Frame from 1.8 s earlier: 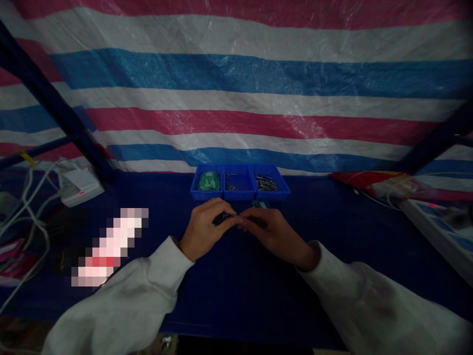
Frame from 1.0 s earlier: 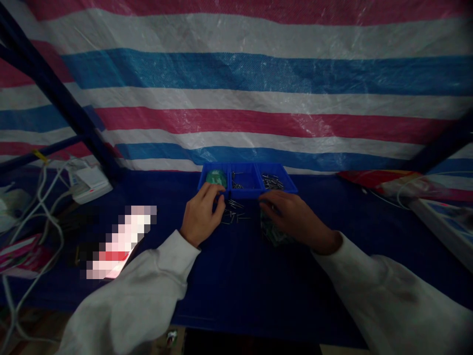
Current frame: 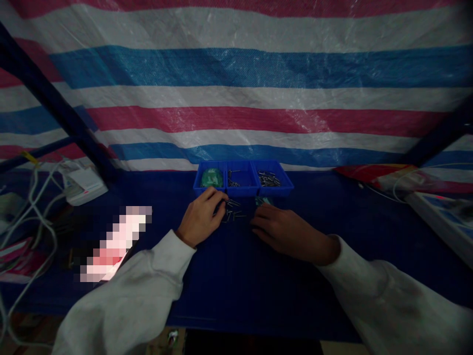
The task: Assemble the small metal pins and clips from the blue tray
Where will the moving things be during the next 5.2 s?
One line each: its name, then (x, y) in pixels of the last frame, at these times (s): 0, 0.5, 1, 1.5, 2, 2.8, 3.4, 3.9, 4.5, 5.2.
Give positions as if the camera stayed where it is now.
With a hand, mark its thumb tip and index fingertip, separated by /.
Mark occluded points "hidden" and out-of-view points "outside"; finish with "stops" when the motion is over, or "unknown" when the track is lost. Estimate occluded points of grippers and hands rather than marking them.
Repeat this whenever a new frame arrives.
left hand: (224, 203)/(230, 200) (225, 204)/(232, 201) (225, 203)/(233, 196) (243, 223)/(244, 215) (240, 216)/(243, 214) (246, 213)/(250, 206) (248, 209)/(248, 208) (254, 207)/(252, 204) (247, 211)/(253, 199) (249, 220)/(252, 216)
right hand: (256, 230)/(255, 231) (253, 225)/(247, 224) (255, 216)/(242, 213) (251, 214)/(247, 214) (250, 218)/(245, 219) (250, 214)/(254, 225) (253, 212)/(251, 212) (249, 216)/(250, 231) (255, 210)/(260, 227) (253, 215)/(262, 231)

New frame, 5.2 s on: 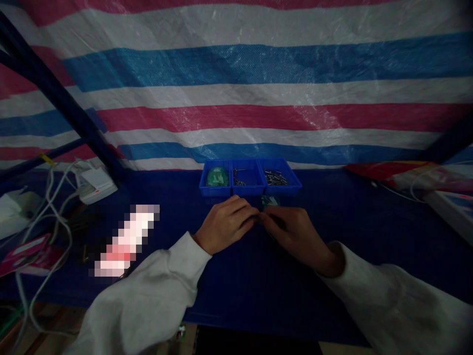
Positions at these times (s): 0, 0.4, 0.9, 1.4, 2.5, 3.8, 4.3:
small green-tinted plastic bag: (270, 201) (270, 201) (270, 201) (270, 201) (268, 203) (257, 203) (256, 205)
left hand: (256, 219)/(259, 215) (255, 215)/(258, 215) (255, 217)/(254, 216) (253, 210)/(255, 205) (233, 200)/(239, 198) (245, 209)/(252, 191) (243, 208)/(253, 198)
right hand: (260, 215)/(269, 230) (260, 217)/(257, 217) (259, 216)/(257, 221) (259, 215)/(256, 218) (275, 204)/(270, 202) (267, 202)/(266, 203) (265, 205)/(266, 204)

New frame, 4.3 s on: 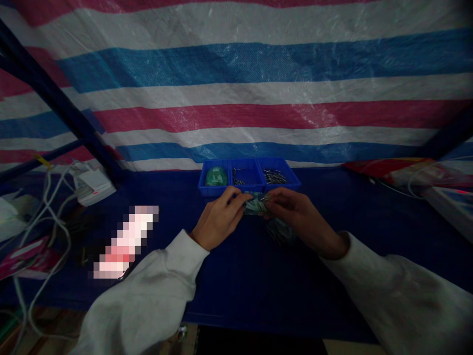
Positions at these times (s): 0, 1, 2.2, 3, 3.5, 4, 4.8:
small green-tinted plastic bag: (256, 204) (258, 211) (257, 216) (256, 214) (243, 192) (214, 176) (215, 177)
left hand: (242, 208)/(253, 197) (255, 214)/(255, 210) (256, 213)/(254, 207) (254, 215)/(259, 210) (245, 199)/(239, 186) (209, 175)/(215, 172) (235, 205)/(241, 199)
right hand: (264, 204)/(266, 202) (269, 211)/(261, 212) (266, 209)/(258, 206) (261, 212)/(257, 209) (251, 192)/(251, 199) (220, 178)/(220, 178) unknown

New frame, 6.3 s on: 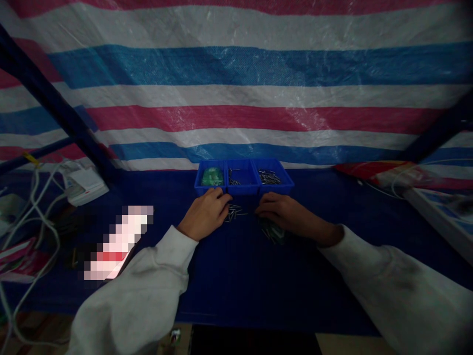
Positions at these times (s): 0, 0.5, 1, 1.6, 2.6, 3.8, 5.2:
small metal pin: (257, 213) (255, 211) (251, 205) (250, 213) (250, 215) (272, 191) hidden
left hand: (229, 206)/(234, 200) (230, 206)/(239, 192) (237, 209)/(241, 206) (250, 218)/(249, 217) (248, 216)/(254, 211) (230, 192)/(231, 186) (232, 210)/(234, 209)
right hand: (262, 215)/(255, 216) (265, 214)/(255, 215) (261, 215)/(249, 209) (255, 212)/(254, 214) (252, 219)/(255, 228) (275, 193)/(274, 197) (253, 211)/(247, 207)

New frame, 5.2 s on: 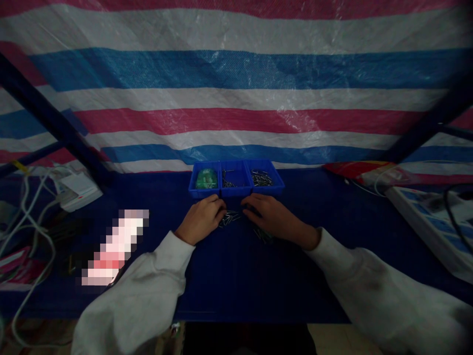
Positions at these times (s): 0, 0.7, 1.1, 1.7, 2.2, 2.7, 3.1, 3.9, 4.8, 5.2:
left hand: (226, 211)/(228, 210) (231, 207)/(233, 207) (235, 209)/(236, 204) (236, 212)/(240, 207) (239, 214)/(245, 208) (240, 214)/(243, 212) (238, 211)/(242, 206) (240, 215)/(246, 213) (224, 209)/(227, 207) (228, 214)/(228, 216)
right hand: (245, 212)/(240, 207) (241, 212)/(238, 212) (245, 212)/(243, 217) (241, 215)/(240, 214) (243, 213)/(242, 219) (246, 208)/(241, 209) (243, 214)/(244, 223) (243, 215)/(240, 218) (251, 209)/(247, 210) (246, 219)/(242, 219)

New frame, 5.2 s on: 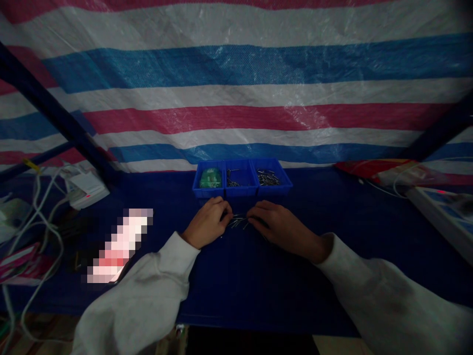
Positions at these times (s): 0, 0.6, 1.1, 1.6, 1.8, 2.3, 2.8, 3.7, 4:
small metal pin: hidden hidden hidden hidden hidden (228, 200) (238, 205) (244, 210) (246, 211)
left hand: (231, 214)/(232, 216) (233, 213)/(231, 217) (228, 211)/(228, 213) (222, 209)/(225, 212) (221, 206)/(226, 209) (227, 201)/(233, 199) (240, 206)/(238, 207) (240, 214)/(244, 212) (246, 214)/(248, 209)
right hand: (251, 219)/(246, 219) (250, 220)/(244, 217) (249, 221)/(243, 216) (249, 210)/(255, 215) (248, 212)/(255, 217) (259, 206)/(257, 206) (241, 215)/(241, 221) (249, 210)/(247, 213) (248, 214)/(244, 216)

